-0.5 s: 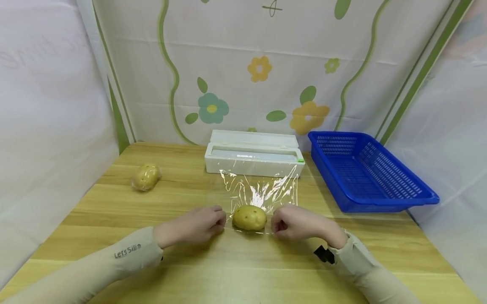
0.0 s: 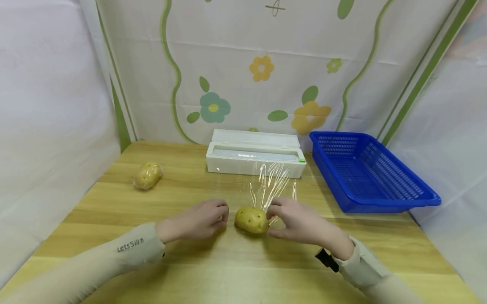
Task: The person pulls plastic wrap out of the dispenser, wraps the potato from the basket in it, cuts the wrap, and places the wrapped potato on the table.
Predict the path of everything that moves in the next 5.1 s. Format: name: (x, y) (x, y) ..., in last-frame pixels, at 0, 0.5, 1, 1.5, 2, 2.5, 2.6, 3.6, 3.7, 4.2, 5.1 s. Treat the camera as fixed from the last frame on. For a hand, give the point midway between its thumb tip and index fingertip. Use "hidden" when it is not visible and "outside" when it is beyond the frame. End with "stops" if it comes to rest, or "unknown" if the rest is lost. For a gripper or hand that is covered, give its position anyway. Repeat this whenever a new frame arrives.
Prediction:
yellow potato: (251, 220) (249, 218) (250, 211) (252, 205) (255, 202) (256, 198) (256, 198) (252, 196) (252, 196) (253, 193) (254, 189)
clear plastic wrap sheet: (256, 194) (256, 190) (255, 189) (256, 187) (256, 186) (256, 182) (256, 182) (254, 181) (254, 180) (254, 179) (254, 176)
left hand: (222, 224) (224, 218) (223, 216) (238, 198) (253, 204) (253, 197) (252, 196) (249, 187) (248, 185) (249, 197) (250, 194)
right hand: (269, 230) (253, 229) (254, 216) (256, 207) (257, 201) (271, 196) (274, 195) (256, 200) (256, 199) (257, 196) (260, 192)

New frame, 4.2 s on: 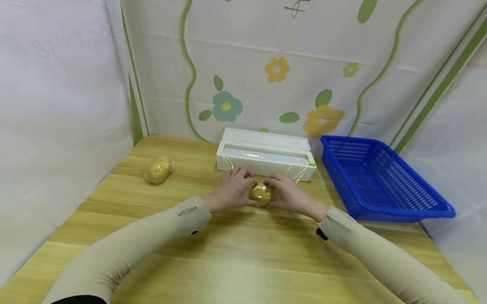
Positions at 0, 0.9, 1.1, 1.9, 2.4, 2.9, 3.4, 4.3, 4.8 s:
yellow potato: (262, 193) (264, 189) (263, 189) (260, 186) (259, 184) (262, 179) (262, 176) (260, 175) (261, 172)
clear plastic wrap sheet: (264, 179) (264, 177) (264, 176) (263, 175) (262, 174) (263, 173) (263, 171) stops
left hand: (258, 197) (259, 194) (259, 193) (258, 191) (256, 185) (257, 183) (257, 178) (256, 178) (257, 174)
right hand: (266, 196) (269, 192) (268, 195) (264, 190) (262, 187) (265, 181) (266, 178) stops

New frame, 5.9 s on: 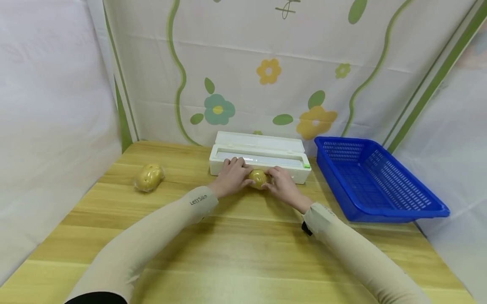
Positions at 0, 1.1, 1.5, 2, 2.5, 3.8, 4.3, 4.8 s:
clear plastic wrap sheet: (258, 174) (264, 178) (265, 179) (265, 180) (272, 180) (248, 179) stops
left hand: (254, 178) (256, 182) (258, 184) (259, 186) (274, 186) (309, 165) (308, 167) (305, 166)
right hand: (263, 182) (303, 165) stops

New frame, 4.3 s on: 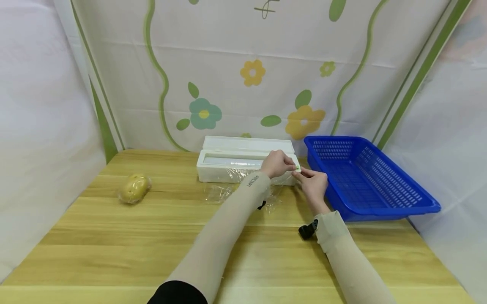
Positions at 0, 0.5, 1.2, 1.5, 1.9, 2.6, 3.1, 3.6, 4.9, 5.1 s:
clear plastic wrap sheet: (236, 182) (234, 183) (234, 182) (233, 182) (234, 182) (260, 189) (260, 189) (259, 189) (246, 187) (245, 187)
green slide cutter: (296, 166) (294, 166) (294, 167) (293, 166) (292, 166) (285, 165) (286, 165) (283, 165) (204, 162) (200, 161)
left hand: (297, 168) (294, 168) (292, 167) (292, 167) (291, 167) (285, 169) (285, 168) (284, 168) (203, 163) (197, 163)

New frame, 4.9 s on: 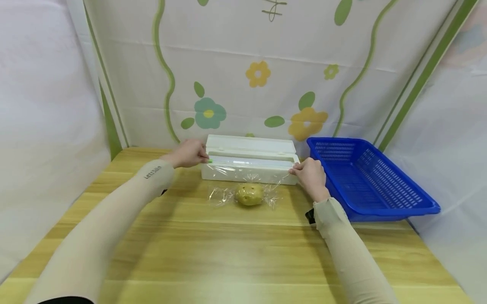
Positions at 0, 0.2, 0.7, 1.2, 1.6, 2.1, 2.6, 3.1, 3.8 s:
clear plastic wrap sheet: (250, 186) (249, 186) (249, 186) (249, 187) (249, 186) (249, 187) (249, 189) (250, 196) (251, 197)
left hand: (208, 162) (202, 162) (204, 161) (213, 168) (212, 173) (212, 169) (209, 170) (205, 183) (209, 194)
right hand: (293, 171) (292, 171) (292, 170) (293, 178) (285, 175) (287, 173) (291, 180) (294, 199) (291, 213)

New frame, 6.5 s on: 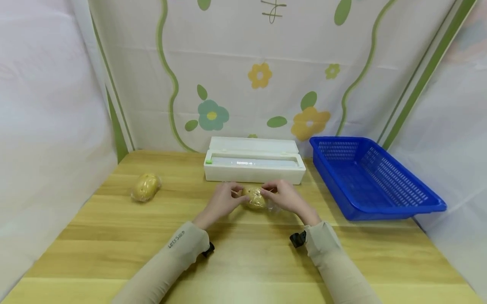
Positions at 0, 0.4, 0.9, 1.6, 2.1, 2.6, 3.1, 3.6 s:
left hand: (247, 195) (249, 197) (250, 201) (250, 201) (245, 200) (241, 221) (246, 220) (253, 214)
right hand: (260, 192) (258, 194) (259, 204) (258, 202) (266, 201) (261, 226) (259, 218) (258, 205)

